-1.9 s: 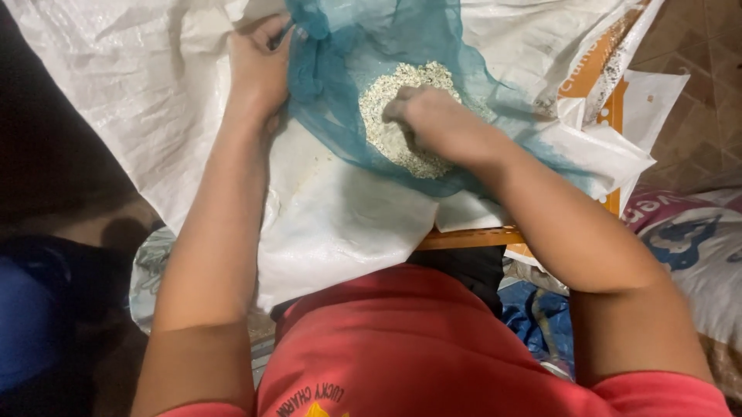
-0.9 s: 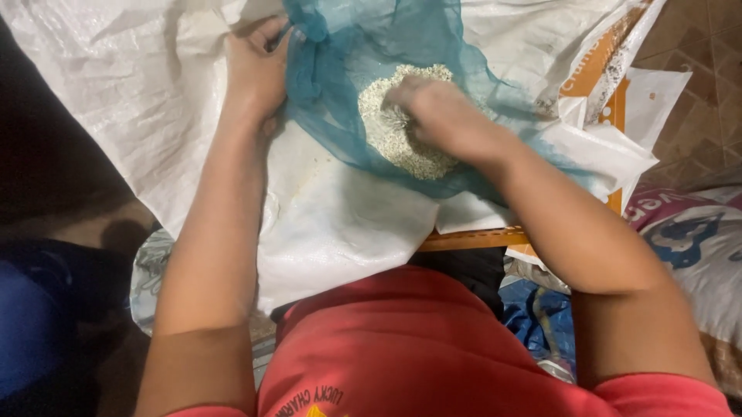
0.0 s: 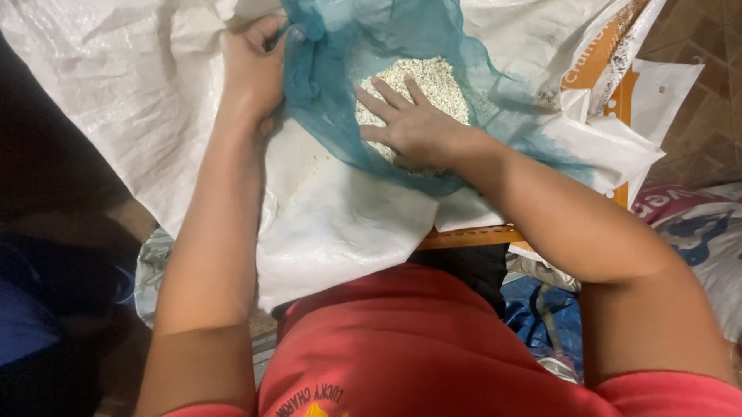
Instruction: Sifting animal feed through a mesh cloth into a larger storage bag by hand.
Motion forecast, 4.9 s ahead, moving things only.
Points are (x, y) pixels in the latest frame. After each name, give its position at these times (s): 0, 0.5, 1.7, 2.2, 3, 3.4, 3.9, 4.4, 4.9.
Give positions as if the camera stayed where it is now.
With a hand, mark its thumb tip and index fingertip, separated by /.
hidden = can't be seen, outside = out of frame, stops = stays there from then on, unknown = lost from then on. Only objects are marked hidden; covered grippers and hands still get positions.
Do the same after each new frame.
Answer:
left hand: (306, 29)/(314, 32) (300, 27)/(314, 24) (301, 25)/(315, 22) (303, 24)/(316, 20) (304, 22)/(309, 17) (305, 23)/(312, 14) (303, 25)/(315, 18) (300, 25)/(312, 30) (298, 26)/(311, 33)
right hand: (414, 143)/(363, 138) (423, 105)/(395, 105) (424, 80)/(424, 84) (413, 93)/(420, 90) (371, 117)/(369, 114) (405, 91)/(418, 96) (400, 103)/(400, 94) (438, 100)/(395, 93) (406, 99)/(389, 72)

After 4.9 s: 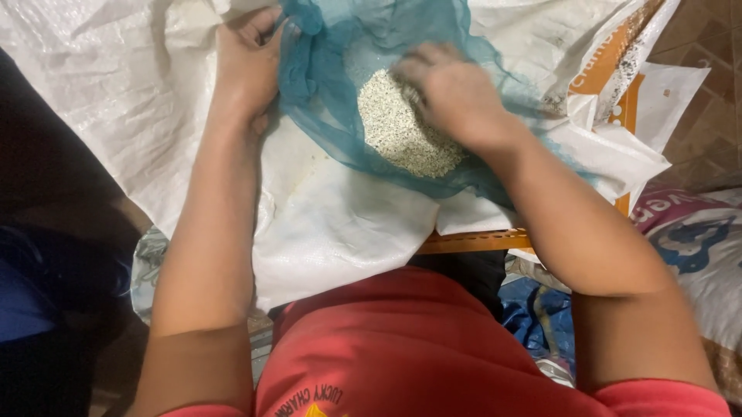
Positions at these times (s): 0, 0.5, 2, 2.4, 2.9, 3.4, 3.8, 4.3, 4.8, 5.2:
left hand: (300, 22)/(313, 31) (302, 21)/(315, 25) (301, 23)/(314, 30) (298, 27)/(312, 30) (306, 22)/(316, 14) (299, 26)/(314, 27) (302, 27)/(317, 14) (303, 26)/(316, 22) (307, 28)/(316, 18) (305, 30)/(316, 26)
right hand: (409, 100)/(392, 71) (415, 92)/(401, 98) (394, 73)/(424, 88) (400, 132)/(368, 131) (397, 77)/(432, 92) (389, 136)/(371, 115) (391, 93)/(401, 104) (396, 140)/(366, 130) (393, 83)/(426, 100) (419, 126)/(381, 121)

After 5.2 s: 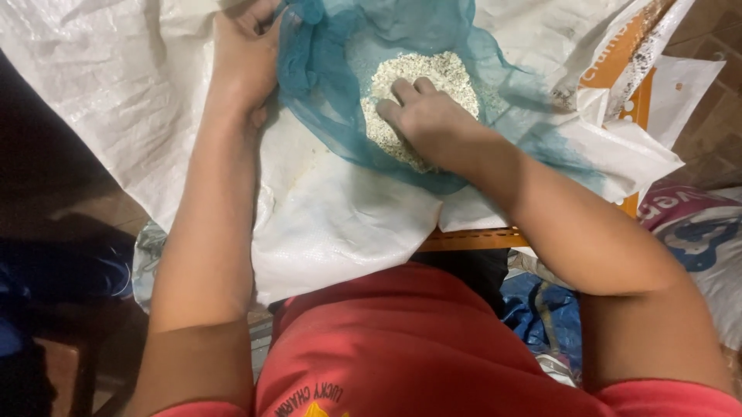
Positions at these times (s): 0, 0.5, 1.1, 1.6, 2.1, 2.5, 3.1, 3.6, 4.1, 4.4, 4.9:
left hand: (305, 16)/(318, 12) (308, 13)/(318, 2) (308, 13)/(316, 2) (306, 11)/outside (301, 14)/(315, 7) (301, 10)/(313, 16) (300, 9)/outside (307, 17)/(323, 11) (283, 94)/(292, 93) (280, 111)/(287, 111) (278, 109)/(284, 110)
right hand: (423, 119)/(384, 112) (396, 85)/(434, 95) (429, 107)/(408, 98) (408, 98)/(418, 81) (400, 124)/(378, 122) (434, 84)/(423, 70) (445, 112)/(395, 100) (406, 94)/(438, 85) (421, 96)/(379, 93) (434, 80)/(415, 71) (473, 112)/(385, 77)

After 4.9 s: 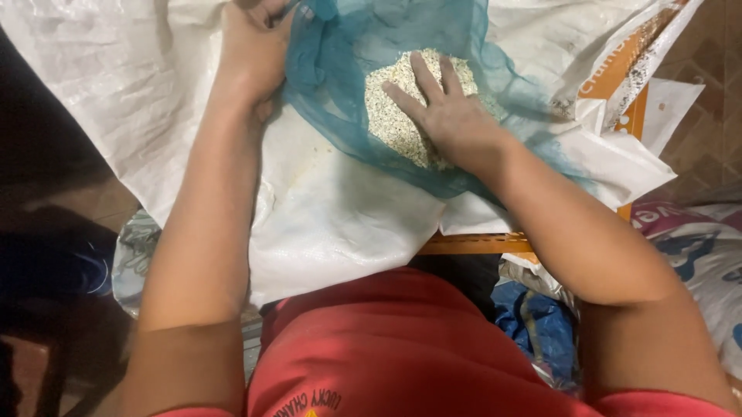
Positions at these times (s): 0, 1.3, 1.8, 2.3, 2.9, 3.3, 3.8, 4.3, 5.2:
left hand: (279, 110)/(285, 111) (281, 112)/(285, 117) (309, 27)/(314, 35) (306, 16)/(311, 28) (314, 11)/(321, 8) (311, 8)/(322, 9) (313, 10)/(321, 16) (310, 7)/(322, 10) (314, 12)/(315, 2)
right hand: (473, 124)/(388, 85) (438, 100)/(399, 88) (443, 93)/(413, 85) (443, 104)/(405, 92) (400, 140)/(382, 83) (418, 106)/(393, 90) (415, 108)/(384, 96) (406, 119)/(379, 119) (418, 97)/(407, 79)

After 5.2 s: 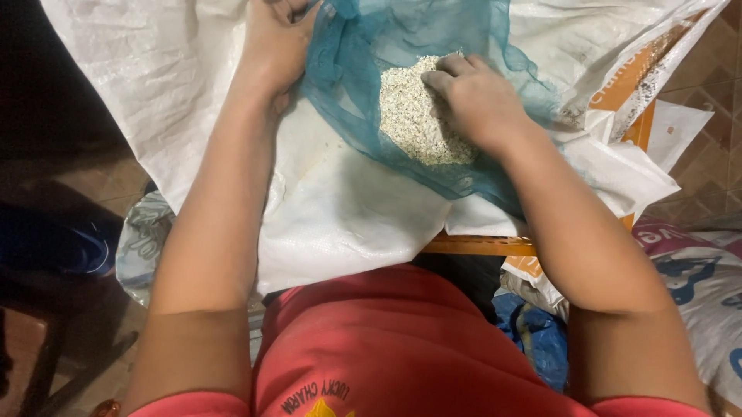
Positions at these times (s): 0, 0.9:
left hand: (344, 2)/outside (338, 4)/(346, 10)
right hand: (436, 95)/(426, 77) (435, 103)/(410, 97)

